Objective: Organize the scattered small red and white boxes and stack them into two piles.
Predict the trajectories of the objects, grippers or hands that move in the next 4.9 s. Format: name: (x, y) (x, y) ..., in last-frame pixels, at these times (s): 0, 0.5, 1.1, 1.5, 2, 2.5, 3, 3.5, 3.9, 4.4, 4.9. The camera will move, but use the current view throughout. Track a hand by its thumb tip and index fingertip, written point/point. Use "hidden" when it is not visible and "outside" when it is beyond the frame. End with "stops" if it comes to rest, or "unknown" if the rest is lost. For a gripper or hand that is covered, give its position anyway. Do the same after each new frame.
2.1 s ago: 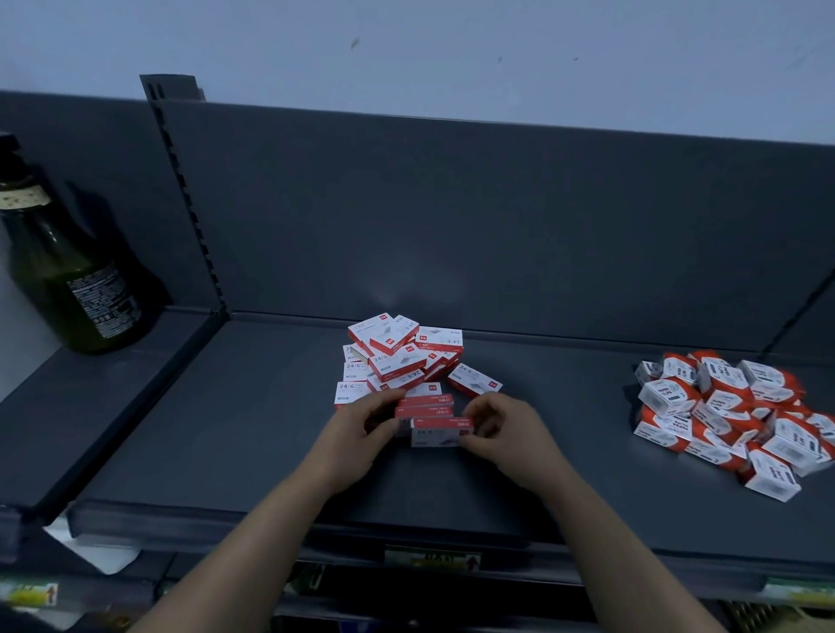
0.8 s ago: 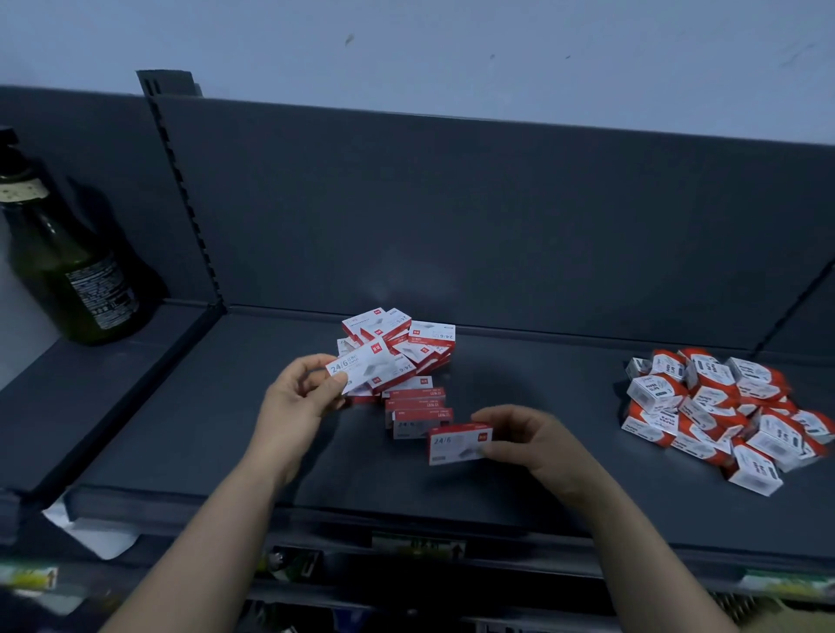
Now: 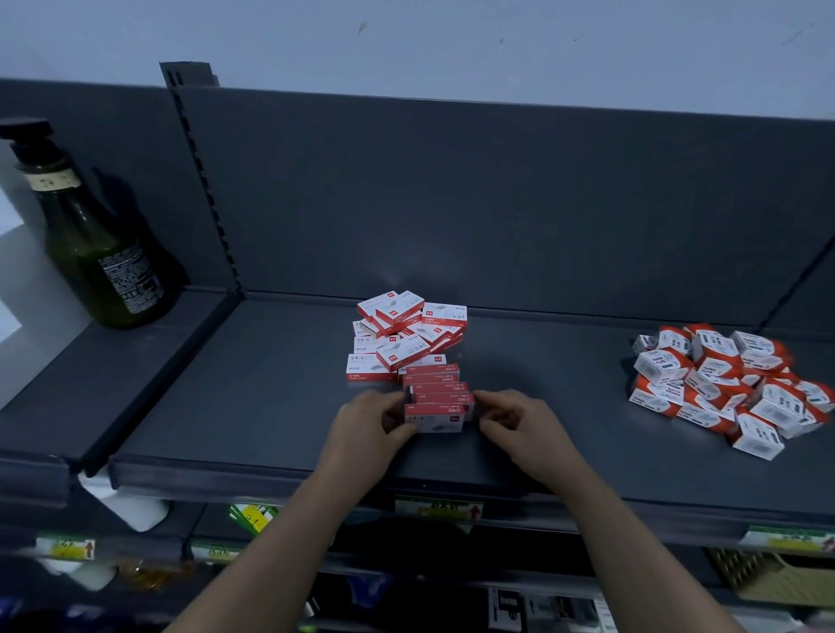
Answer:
small red and white box: (402, 350) (402, 350) (402, 350) (407, 346) (379, 318) (400, 385) (433, 427) stops
small red and white box: (445, 313) (445, 313) (445, 313) (445, 310) (479, 315) (513, 380) (497, 420) (436, 435) (441, 435) (436, 439) (436, 439)
left hand: (417, 417)/(414, 390) (422, 420)/(403, 367) (394, 352)/(386, 340) (406, 356)/(398, 335) (394, 332)/(389, 311) (397, 381)/(394, 365) (430, 435)/(415, 414) (391, 396)/(396, 384) (426, 384)/(431, 354) (372, 360)/(360, 331) (369, 381)/(358, 363)
right hand: (483, 421)/(472, 389) (488, 426)/(481, 366) (499, 376)/(486, 343) (459, 321)/(465, 298) (490, 311)/(488, 308) (517, 386)/(495, 371) (506, 438)/(503, 410) (457, 443)/(472, 417) (444, 400)/(435, 372) (476, 339)/(489, 321) (454, 325)/(461, 319)

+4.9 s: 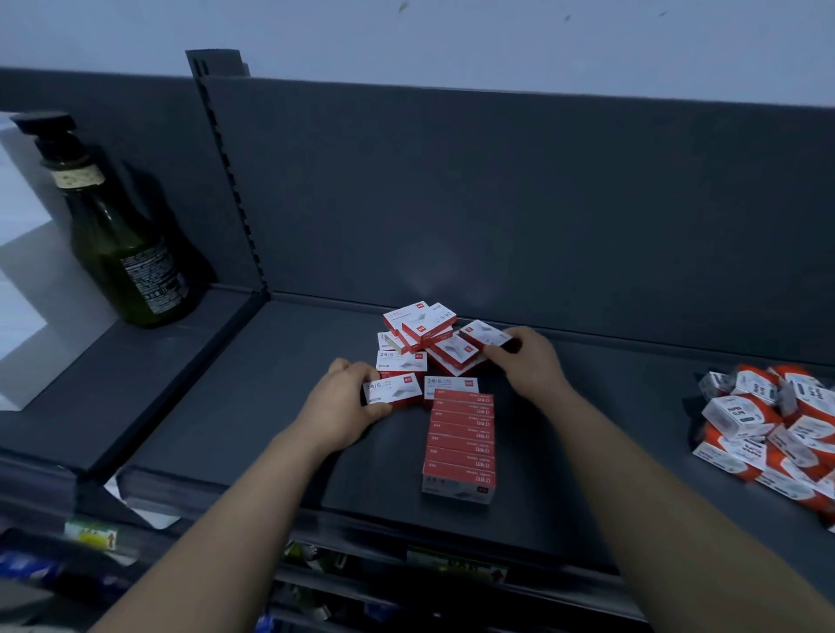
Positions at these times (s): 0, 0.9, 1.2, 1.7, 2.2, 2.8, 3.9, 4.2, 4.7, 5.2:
small red and white box: (484, 334) (580, 445) (588, 467) (555, 461) (534, 492) stops
small red and white box: (394, 389) (499, 373) (543, 413) (545, 434) (532, 469) stops
small red and white box: hidden hidden hidden hidden (474, 345) (474, 345) (474, 345) (474, 345) (476, 345) (503, 346)
left hand: (390, 403)/(379, 383) (491, 374)/(496, 349) (539, 411)/(544, 391) (497, 388)/(506, 375) (471, 408)/(465, 379) (408, 381)/(409, 368) (437, 376)/(437, 383) (420, 324)/(405, 313) (425, 332)/(417, 309) (412, 322)/(404, 284)
right hand: (487, 345)/(496, 338) (578, 449)/(571, 406) (598, 489)/(599, 464) (556, 468)/(557, 399) (530, 506)/(529, 473) (525, 392)/(512, 386) (497, 385)/(494, 383) (497, 339)/(496, 326) (469, 360)/(474, 352) (514, 349)/(513, 337)

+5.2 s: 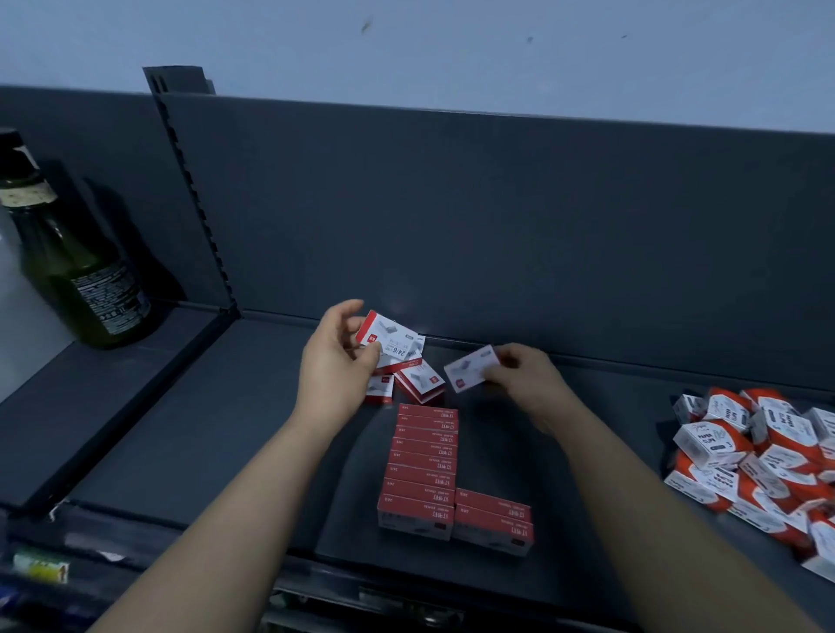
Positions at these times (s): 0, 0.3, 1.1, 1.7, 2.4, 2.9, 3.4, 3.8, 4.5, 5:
small red and white box: (389, 335) (440, 341) (508, 465) (503, 488) (492, 490) stops
small red and white box: (472, 368) (526, 390) (600, 449) (532, 455) (492, 474) stops
small red and white box: (421, 378) (421, 378) (421, 378) (421, 378) (421, 378) (421, 378) (445, 365) (508, 393) (504, 460) (492, 460)
small red and white box: hidden hidden (394, 357) (394, 357) (394, 357) (398, 352) (383, 356) (419, 343) (502, 438) (496, 442)
left hand: (375, 345)/(366, 306) (425, 346)/(420, 302) (525, 458)/(536, 444) (502, 466)/(504, 465) (429, 415)/(424, 383) (387, 364)/(380, 341) (378, 377)/(367, 348) (416, 345)/(411, 353) (502, 432)/(506, 420) (436, 390)/(441, 367)
right hand: (483, 371)/(482, 359) (535, 385)/(531, 372) (599, 457)/(599, 422) (542, 453)/(525, 431) (509, 439)/(498, 425) (434, 382)/(445, 373) (450, 386)/(451, 363) (523, 405)/(515, 380) (529, 471)/(543, 449) (527, 449)/(514, 433)

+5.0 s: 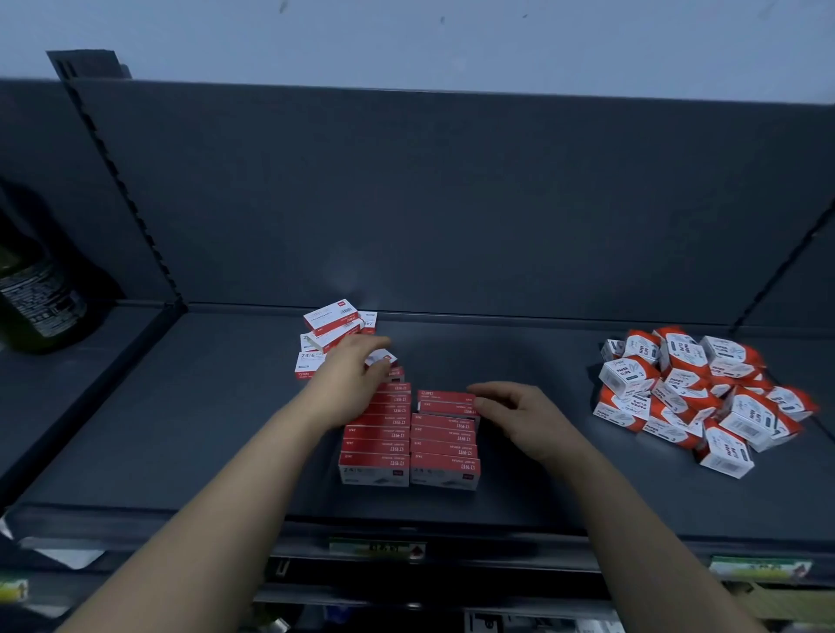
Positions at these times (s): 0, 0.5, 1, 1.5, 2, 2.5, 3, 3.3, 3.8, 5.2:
small red and white box: (382, 358) (382, 358) (382, 358) (365, 351) (394, 338) (461, 356) (508, 376) (518, 377) (522, 378) (454, 392)
small red and white box: (331, 316) (331, 316) (331, 316) (331, 312) (322, 300) (388, 317) (452, 350) (459, 356) (460, 352) (446, 375)
left hand: (386, 355)/(390, 335) (385, 376)/(389, 362) (340, 348)/(341, 338) (323, 319)/(307, 307) (325, 314)/(321, 293) (397, 334)/(400, 302) (441, 355)/(455, 348) (456, 355)/(460, 345) (462, 337)/(459, 329) (399, 343)/(409, 348)
right hand: (473, 398)/(461, 387) (458, 399)/(446, 392) (448, 361)/(443, 351) (365, 357)/(383, 360) (398, 351)/(401, 327) (466, 365)/(468, 345) (514, 385)/(514, 363) (522, 385)/(523, 363) (527, 382)/(529, 360) (485, 365)/(473, 350)

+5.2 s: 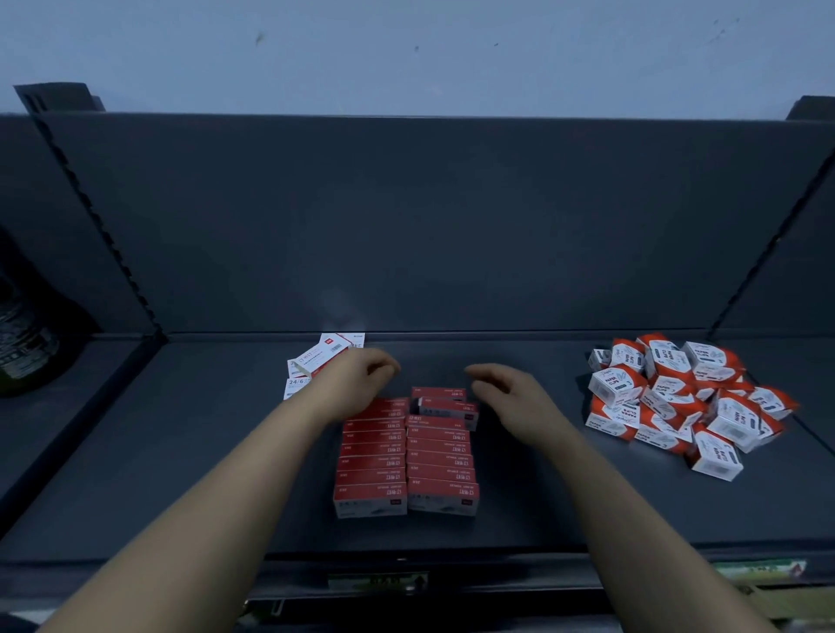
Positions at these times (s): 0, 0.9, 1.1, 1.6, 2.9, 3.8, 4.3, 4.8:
small red and white box: (380, 412) (380, 412) (393, 412) (391, 422) (371, 437) stops
small red and white box: (374, 424) (374, 424) (391, 422) (390, 433) (369, 450) stops
small red and white box: (373, 436) (373, 436) (387, 435) (387, 447) (367, 464) stops
small red and white box: (372, 449) (372, 449) (382, 448) (382, 460) (366, 479) stops
small red and white box: (370, 462) (370, 462) (377, 462) (376, 474) (364, 494) stops
small red and white box: (370, 476) (370, 476) (372, 476) (371, 487) (362, 511) stops
small red and white box: (369, 500) (369, 500) (371, 501) (367, 512) (364, 537) stops
small red and white box: (385, 403) (396, 400) (396, 402) (394, 411) (372, 426) stops
small red and white box: (444, 497) (444, 497) (442, 499) (443, 513) (447, 535) stops
small red and white box: (441, 474) (441, 474) (442, 474) (442, 488) (443, 510) stops
small red and white box: (440, 459) (440, 459) (441, 461) (440, 475) (442, 494) stops
small red and white box: (438, 446) (438, 446) (439, 448) (436, 461) (440, 479) stops
small red and white box: (438, 435) (438, 435) (437, 436) (434, 448) (439, 464) stops
small red and white box: (437, 423) (437, 423) (434, 425) (430, 435) (437, 450) stops
small red and white box: (447, 411) (432, 411) (429, 413) (428, 423) (436, 438) stops
small red and white box: (438, 394) (426, 400) (426, 402) (428, 414) (433, 426) stops
small red and white box: (321, 354) (321, 354) (321, 354) (321, 354) (322, 352) (268, 340) (336, 352) (372, 385)
small red and white box: (350, 341) (350, 341) (350, 341) (350, 341) (350, 341) (346, 348) (418, 359) (449, 384)
left hand: (390, 365)/(400, 369) (379, 385)/(386, 392) (381, 400)/(387, 395) (379, 409)/(387, 406) (304, 368)/(299, 364) (281, 350)/(257, 323) (356, 357)/(342, 329) (354, 389)/(377, 342)
right hand: (477, 382)/(464, 368) (441, 400)/(423, 396) (439, 407)/(421, 399) (443, 417)/(423, 410) (419, 374)/(418, 352) (348, 364)/(360, 349) (428, 352)/(412, 323) (451, 394)/(450, 382)

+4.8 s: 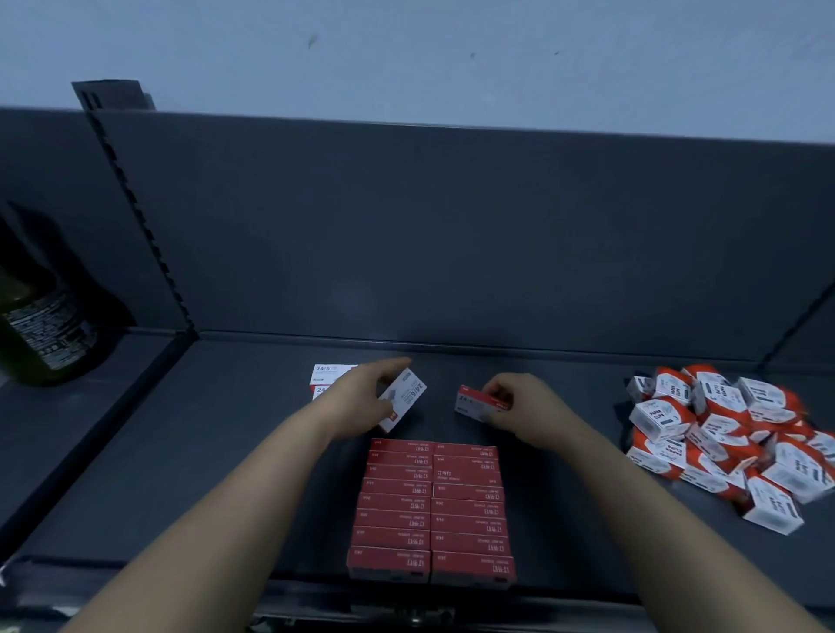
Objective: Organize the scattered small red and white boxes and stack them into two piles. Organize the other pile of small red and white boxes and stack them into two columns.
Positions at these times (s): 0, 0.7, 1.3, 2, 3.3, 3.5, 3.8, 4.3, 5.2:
small red and white box: (390, 538) (390, 538) (390, 538) (390, 538) (390, 538) (390, 538) (390, 538) (390, 537) (387, 555)
small red and white box: (401, 398) (398, 408) (403, 424) (406, 432) (406, 432) (406, 432) (406, 432) (414, 430) (403, 436)
small red and white box: (481, 405) (481, 410) (467, 431) (459, 437) (459, 437) (459, 437) (459, 437) (450, 439) (457, 453)
small red and white box: (339, 402) (339, 402) (339, 402) (339, 402) (354, 381) (392, 412) (410, 427) (410, 428) (396, 442)
small red and white box: (331, 375) (331, 375) (331, 375) (331, 375) (434, 382) (464, 416) (447, 429) (454, 433) (454, 449)
left hand: (383, 402)/(408, 355) (394, 404)/(406, 378) (398, 424)/(406, 412) (351, 392)/(359, 397) (346, 388)/(352, 373) (385, 407)/(394, 393) (390, 409)/(407, 418) (399, 424)/(398, 395) (399, 461)/(410, 457)
right hand: (482, 414)/(482, 401) (488, 412)/(481, 400) (480, 431)/(462, 425) (463, 399)/(452, 392) (453, 387)/(452, 377) (479, 421)/(479, 411) (470, 421)/(451, 429) (467, 432)/(480, 401) (475, 466)/(475, 437)

